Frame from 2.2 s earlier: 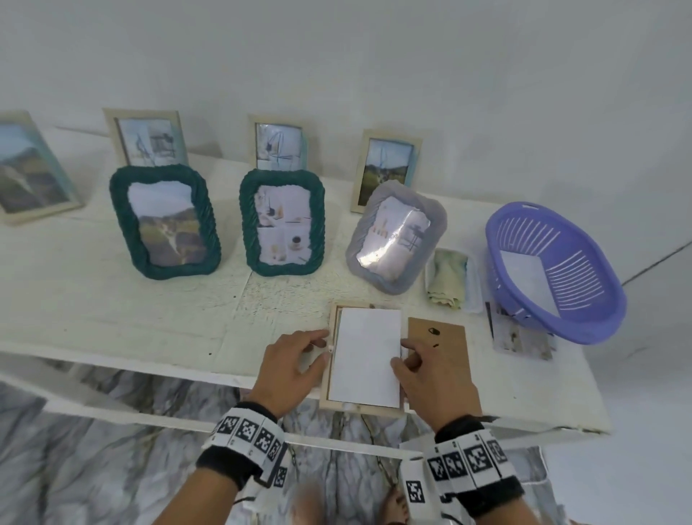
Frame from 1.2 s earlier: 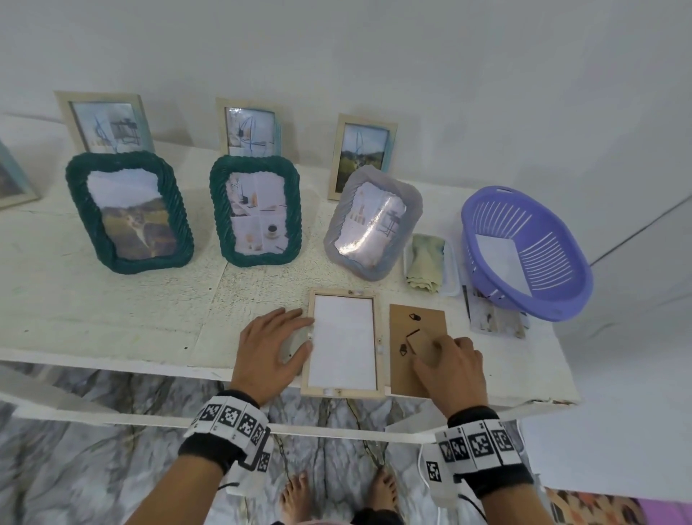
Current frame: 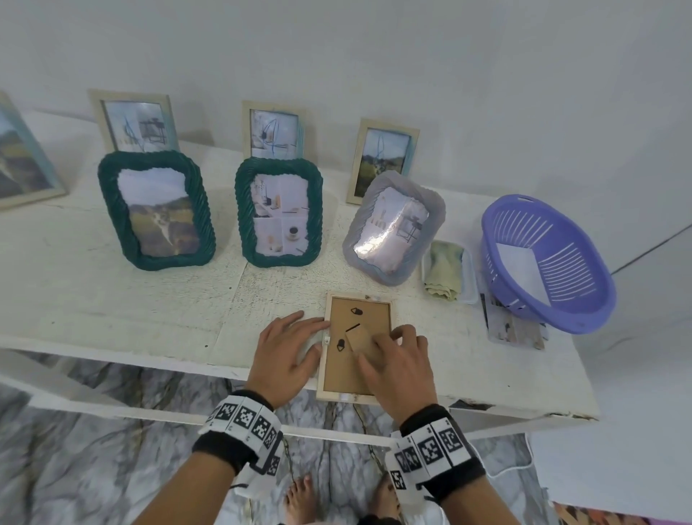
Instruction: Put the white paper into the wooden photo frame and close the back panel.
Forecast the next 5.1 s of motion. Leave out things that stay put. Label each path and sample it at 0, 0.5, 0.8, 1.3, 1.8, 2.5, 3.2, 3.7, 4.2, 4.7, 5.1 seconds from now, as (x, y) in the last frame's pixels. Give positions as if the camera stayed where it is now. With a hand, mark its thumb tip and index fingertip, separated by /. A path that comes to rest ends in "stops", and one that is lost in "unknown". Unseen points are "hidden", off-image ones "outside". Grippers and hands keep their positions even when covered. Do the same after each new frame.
light wooden photo frame: (357, 349) (357, 349) (357, 349) (357, 349) (357, 349) (357, 349) (357, 349) (357, 349) (357, 349) (394, 339) (414, 348)
left hand: (319, 345)/(329, 321) (333, 354)/(331, 323) (332, 355)/(330, 322) (331, 355)/(332, 331) (331, 353)/(333, 328) (332, 353)/(331, 327) (331, 353)/(332, 327) (331, 355)/(332, 328) (331, 350)/(322, 320) (360, 320)/(383, 304) (371, 320)/(374, 299)
right hand: (356, 351)/(373, 347) (398, 355)/(389, 346) (387, 350)/(391, 345) (386, 346)/(396, 345) (386, 316)/(381, 295) (391, 319)/(372, 299) (379, 332)/(371, 297) (346, 383)/(364, 325) (366, 370)/(374, 340) (413, 324)/(409, 303) (451, 335)/(444, 321)

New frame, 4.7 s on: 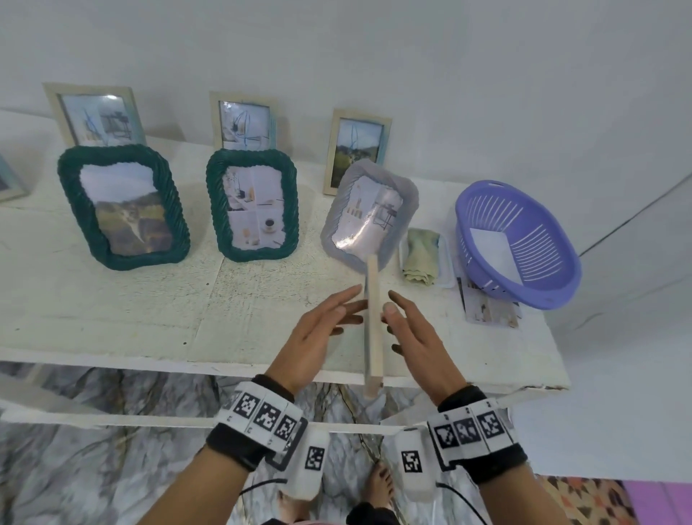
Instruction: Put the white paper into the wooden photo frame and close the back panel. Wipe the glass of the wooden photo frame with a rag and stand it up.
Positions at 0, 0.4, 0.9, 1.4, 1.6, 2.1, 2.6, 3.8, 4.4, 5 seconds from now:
light wooden photo frame: (373, 325) (394, 332) (332, 317) (317, 318) (318, 320) (334, 334) (330, 340) (331, 344) (330, 331) (322, 326)
pale green rag: (421, 255) (421, 255) (421, 246) (421, 240) (424, 246) (360, 298) (337, 329) (337, 332) (336, 308) (315, 357)
left hand: (338, 307)/(360, 290) (350, 307)/(352, 287) (296, 286)/(299, 263) (279, 289)/(276, 265) (280, 293)/(277, 268) (301, 306)/(295, 272) (297, 308)/(291, 273) (294, 307)/(290, 272) (293, 298)/(287, 264) (280, 295)/(274, 262)
right hand: (389, 307)/(387, 288) (428, 317)/(420, 304) (420, 252)/(426, 247) (426, 259)/(428, 238) (424, 262)/(431, 240) (363, 318)/(360, 283) (347, 358)/(331, 330) (355, 360)/(335, 334) (354, 328)/(336, 310) (334, 377)/(313, 369)

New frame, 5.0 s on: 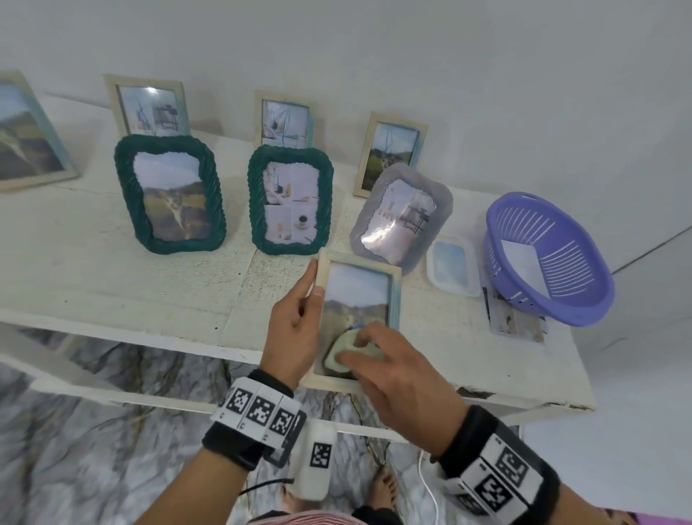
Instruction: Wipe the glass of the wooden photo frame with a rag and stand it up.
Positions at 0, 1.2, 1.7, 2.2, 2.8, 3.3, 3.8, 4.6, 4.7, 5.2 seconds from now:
light wooden photo frame: (354, 322) (358, 317) (365, 321) (375, 311) (402, 293) (419, 284) (445, 274) (420, 282) (426, 282) (340, 287)
pale green rag: (347, 351) (365, 321) (381, 288) (416, 306) (456, 244) (452, 265) stops
left hand: (315, 287)/(311, 255) (316, 281)/(314, 249) (327, 283)/(324, 255) (329, 278)/(329, 252) (344, 274)/(343, 248) (362, 260)/(361, 243) (447, 262)/(412, 250) (424, 273)/(369, 237) (379, 243)/(367, 241) (268, 226)/(321, 258)
right hand: (363, 372)/(343, 362) (374, 348)/(357, 341) (401, 311)/(378, 300) (435, 312)/(413, 302) (451, 263)/(449, 245) (452, 281)/(427, 284) (440, 288)/(428, 266) (442, 275)/(412, 285) (466, 261)/(413, 295) (389, 262)/(351, 281)

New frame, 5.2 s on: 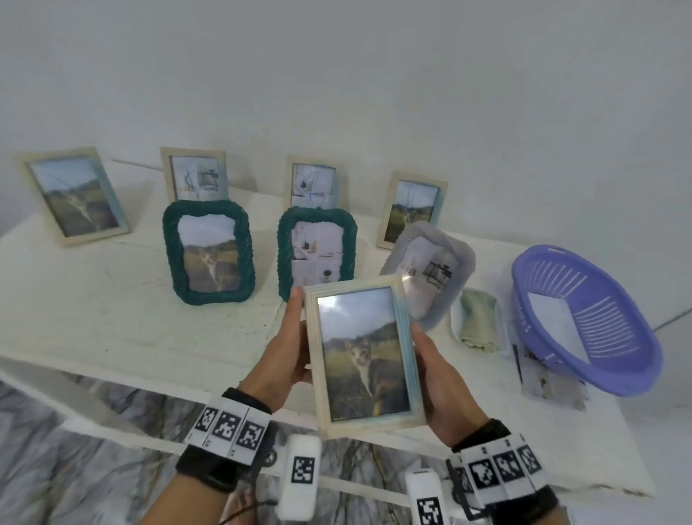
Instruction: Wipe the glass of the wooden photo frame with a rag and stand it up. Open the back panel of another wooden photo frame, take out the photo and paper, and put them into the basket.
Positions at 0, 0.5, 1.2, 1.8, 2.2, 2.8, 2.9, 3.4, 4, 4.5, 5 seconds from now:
light wooden photo frame: (363, 355) (116, 282) (74, 257) (118, 269) stops
light wooden photo frame: (75, 196) (75, 196) (75, 196) (75, 196) (75, 196) (66, 163) (61, 141) (219, 193) (368, 356) (373, 358) (381, 385)
brown back panel with stand: hidden hidden hidden hidden hidden hidden hidden hidden hidden (386, 355) (381, 383)
left hand: (296, 290)/(345, 317) (51, 233)/(114, 253) (16, 222)/(76, 241) outside/(35, 227) (8, 158)/(10, 159) outside/(2, 125) outside (146, 129)/(169, 129) (395, 352)/(380, 298) (371, 335)/(365, 305) (346, 361)/(348, 350)
right hand: (413, 325)/(375, 342) (177, 246)/(152, 263) (116, 230)/(124, 237) (66, 154)/(79, 162) (52, 95)/(85, 119) (73, 105)/(80, 112) (73, 85)/(75, 92) (239, 140)/(260, 121) (414, 327)/(413, 297) (400, 362)/(386, 359) (415, 386)/(416, 371)

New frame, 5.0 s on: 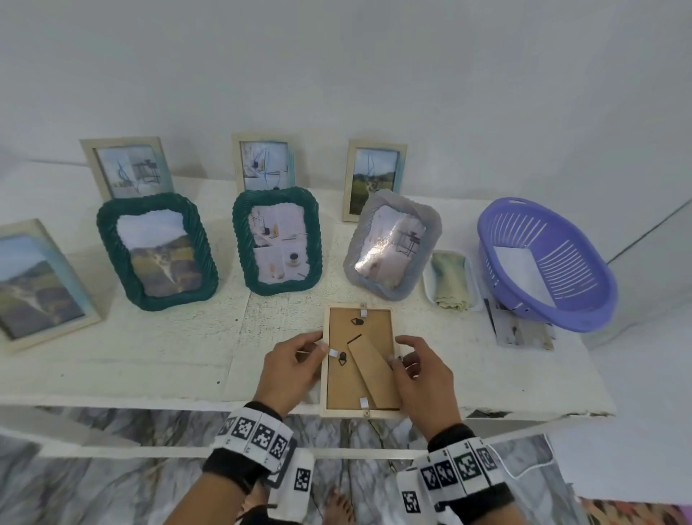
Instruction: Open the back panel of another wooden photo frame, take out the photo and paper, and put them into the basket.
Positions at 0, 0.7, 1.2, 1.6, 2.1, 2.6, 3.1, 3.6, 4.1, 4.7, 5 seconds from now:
left hand: (323, 343)/(324, 332) (335, 355)/(328, 336) (335, 354)/(332, 337) (334, 355)/(329, 339) (334, 357)/(332, 338) (339, 353)/(328, 341) (338, 344)/(326, 344) (336, 353)/(328, 345) (336, 354)/(329, 346) (335, 354)/(328, 341) (334, 352)/(328, 340)
right hand: (394, 355)/(394, 341) (395, 368)/(389, 366) (389, 361)/(393, 361) (391, 363)/(395, 362) (398, 369)/(399, 352) (397, 371)/(396, 352) (396, 362)/(393, 332) (362, 315)/(378, 310) (373, 307)/(382, 311) (363, 428)/(378, 419) (363, 424)/(369, 413)

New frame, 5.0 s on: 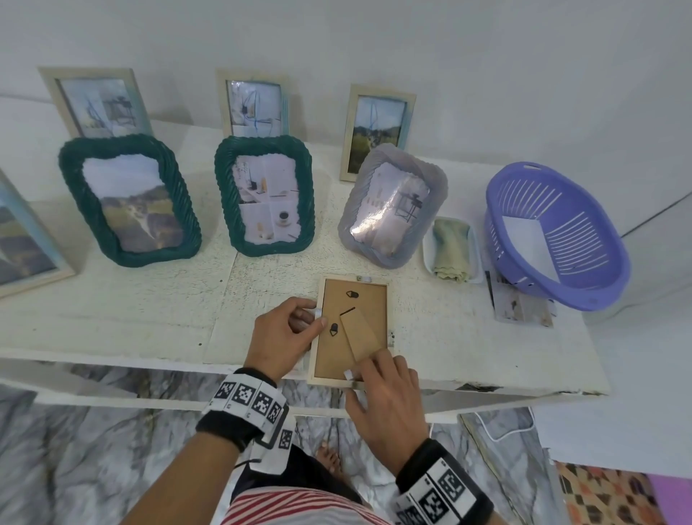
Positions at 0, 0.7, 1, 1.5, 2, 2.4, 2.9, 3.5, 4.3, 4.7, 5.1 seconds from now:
brown back panel with stand: (351, 330) (353, 329) (359, 324) (434, 341) (431, 334) stops
white-backed cat photo: hidden hidden (351, 329) (351, 329) (351, 329) (351, 329) (348, 329) (347, 327) (354, 316) (368, 312) (447, 305)
left hand: (323, 319)/(317, 306) (319, 317)/(316, 304) (320, 317)/(316, 304) (318, 318)/(316, 306) (319, 318)/(316, 306) (318, 318)/(317, 306) (318, 319)/(316, 305) (318, 317)/(316, 304) (323, 304)/(325, 295) (345, 304)/(339, 278) (439, 297)/(455, 304)
right hand: (349, 392)/(356, 382) (352, 354)/(379, 341) (360, 345)/(382, 334) (442, 357)/(461, 344) (332, 358)/(358, 294) (321, 370)/(348, 291) (319, 370)/(352, 287) (321, 369)/(350, 286) (323, 356)/(366, 282) (392, 330)/(435, 278) (472, 334)/(472, 292)

